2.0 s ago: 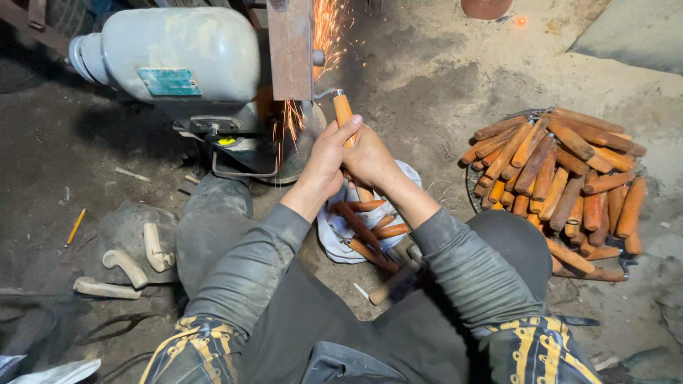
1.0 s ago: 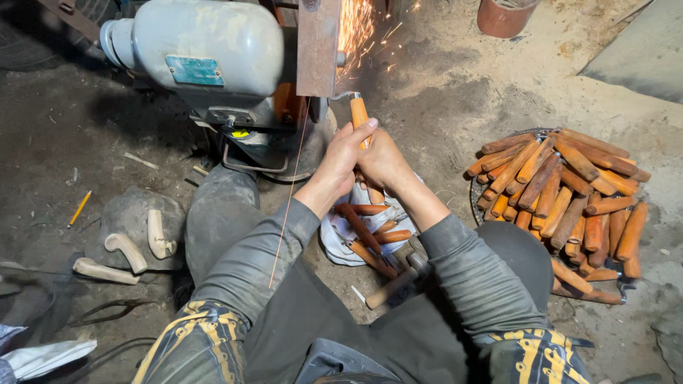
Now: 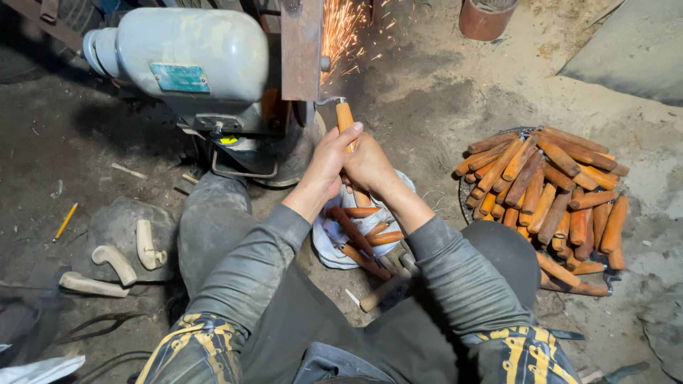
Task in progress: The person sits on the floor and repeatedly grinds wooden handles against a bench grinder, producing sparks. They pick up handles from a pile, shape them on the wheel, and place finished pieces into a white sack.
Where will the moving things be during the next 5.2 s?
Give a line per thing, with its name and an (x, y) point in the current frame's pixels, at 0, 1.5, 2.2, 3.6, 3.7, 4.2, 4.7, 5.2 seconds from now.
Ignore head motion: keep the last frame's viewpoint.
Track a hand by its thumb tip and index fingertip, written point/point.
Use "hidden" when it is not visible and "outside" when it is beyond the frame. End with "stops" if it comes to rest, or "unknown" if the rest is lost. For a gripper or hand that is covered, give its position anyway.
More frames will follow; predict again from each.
wooden-handled tool with hooked blade: (351, 147) (354, 148) (351, 148) (336, 162) (335, 162) (340, 157) stops
left hand: (356, 127)/(356, 136) (359, 124)/(359, 132) (355, 127)/(357, 132) (342, 144)/(345, 150) (340, 145)/(345, 150) (346, 139)/(350, 144) stops
right hand: (333, 150)/(334, 148) (336, 146)/(337, 153) (332, 153)/(335, 158) (323, 164)/(324, 164) (322, 167)/(326, 163) (328, 150)/(328, 151) stops

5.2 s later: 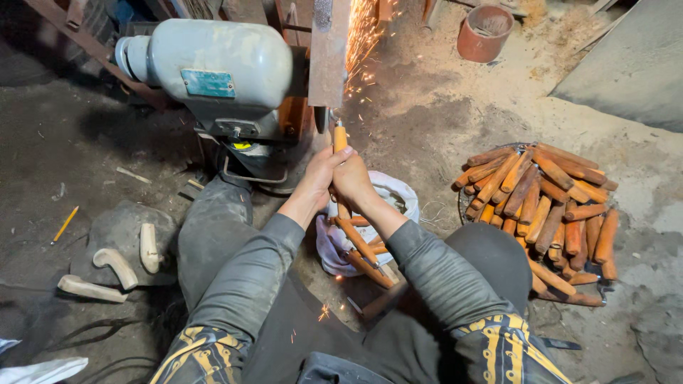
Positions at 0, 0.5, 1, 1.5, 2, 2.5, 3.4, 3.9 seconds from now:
wooden-handled tool with hooked blade: (341, 165) (336, 188) (335, 178) (333, 176) (332, 177) (331, 178) (327, 176) (313, 191)
left hand: (349, 150)/(354, 152) (345, 173)/(339, 176) (349, 159)/(336, 164) (345, 158)/(340, 162) (343, 158)/(335, 166) (342, 157)/(328, 152) (339, 159)/(327, 161) (321, 164)/(310, 163)
right hand: (329, 158)/(326, 162) (330, 193)/(328, 196) (320, 172)/(321, 167) (316, 173)/(318, 168) (317, 175)/(318, 174) (315, 174)/(312, 169) (311, 178)/(310, 170) (306, 182)/(299, 172)

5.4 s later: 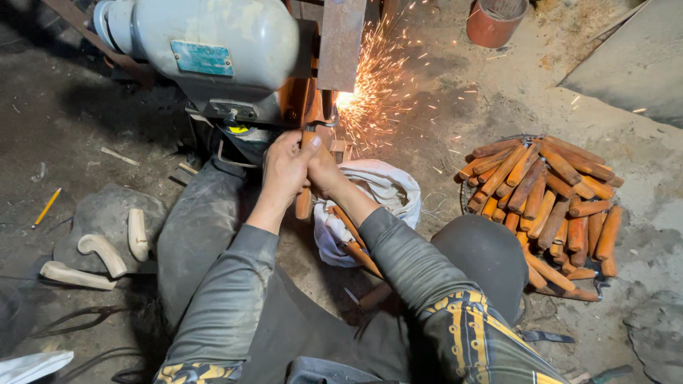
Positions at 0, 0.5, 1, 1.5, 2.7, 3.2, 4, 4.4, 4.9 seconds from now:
wooden-handled tool with hooked blade: (306, 169) (309, 164) (310, 157) (307, 172) (322, 163) (462, 209) (597, 305) (593, 280) (598, 281)
wooden-handled tool with hooked blade: (351, 228) (351, 228) (351, 228) (351, 228) (351, 228) (351, 228) (361, 222) (359, 219) (437, 209)
left hand: (316, 139)/(312, 138) (321, 134)/(314, 135) (321, 128)/(320, 130) (317, 143)/(312, 144) (326, 135)/(325, 139) (374, 195)/(361, 197) (364, 231)/(363, 239) (365, 225)/(365, 233) (421, 213)/(417, 199)
right hand: (295, 148)/(291, 147) (301, 142)/(297, 145) (307, 134)/(308, 134) (296, 152)/(292, 155) (311, 144)/(313, 150) (458, 196)/(465, 199) (578, 279)/(591, 281) (568, 252)/(580, 252) (478, 182)/(487, 160)

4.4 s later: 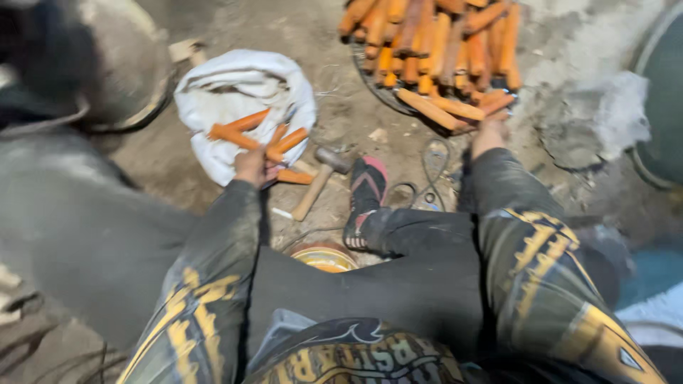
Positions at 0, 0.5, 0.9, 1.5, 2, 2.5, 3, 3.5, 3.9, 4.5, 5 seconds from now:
wooden-handled tool with hooked blade: (245, 143) (282, 101) (282, 94) (157, 70) (159, 57) (165, 48) (173, 46) (175, 38) (165, 38) stops
left hand: (262, 145)/(267, 153) (292, 111)/(282, 95) (200, 87)/(193, 71) (174, 12)/(205, 20) (166, 5)/(188, 14) (170, 4)/(192, 14) (168, 5)/(187, 12) outside/(186, 2) outside/(185, 3) outside/(177, 3) outside/(183, 3)
right hand: (470, 85)/(481, 80) (329, 43)/(325, 4) (277, 91)/(284, 82) (171, 61)/(185, 75) (156, 53)/(166, 53) (150, 46)/(168, 61) (158, 58)/(158, 51) (152, 41)/(159, 44) (151, 43)/(160, 38) (137, 42)/(143, 43) (146, 40)/(153, 39)

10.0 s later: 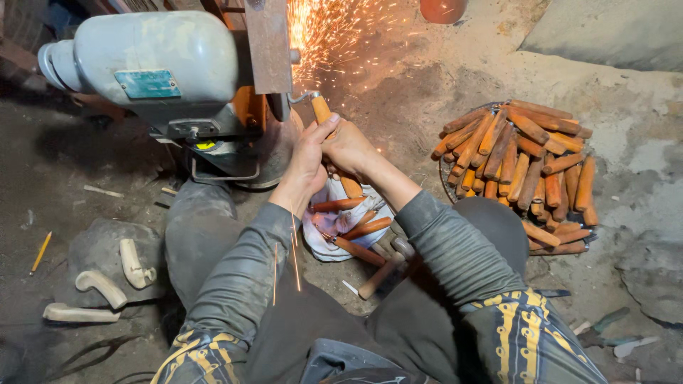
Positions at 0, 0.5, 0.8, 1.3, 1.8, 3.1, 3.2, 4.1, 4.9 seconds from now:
wooden-handled tool with hooked blade: (335, 145) (331, 176) (318, 170) (321, 163) (321, 161) (316, 163) (315, 168) (305, 161) (304, 161)
left hand: (332, 118)/(338, 118) (333, 147)/(333, 159) (319, 136)/(327, 146) (322, 137)/(329, 138) (322, 138)/(331, 138) (313, 139)/(325, 142) (313, 144)/(324, 144) (320, 139)/(310, 146) (316, 138)/(315, 146)
right hand: (313, 142)/(311, 141) (317, 166)/(318, 170) (302, 158)/(304, 165) (307, 152)/(308, 152) (308, 152)/(310, 149) (303, 154)/(308, 144) (303, 168)/(306, 164) (288, 154)/(291, 148) (289, 154)/(291, 148)

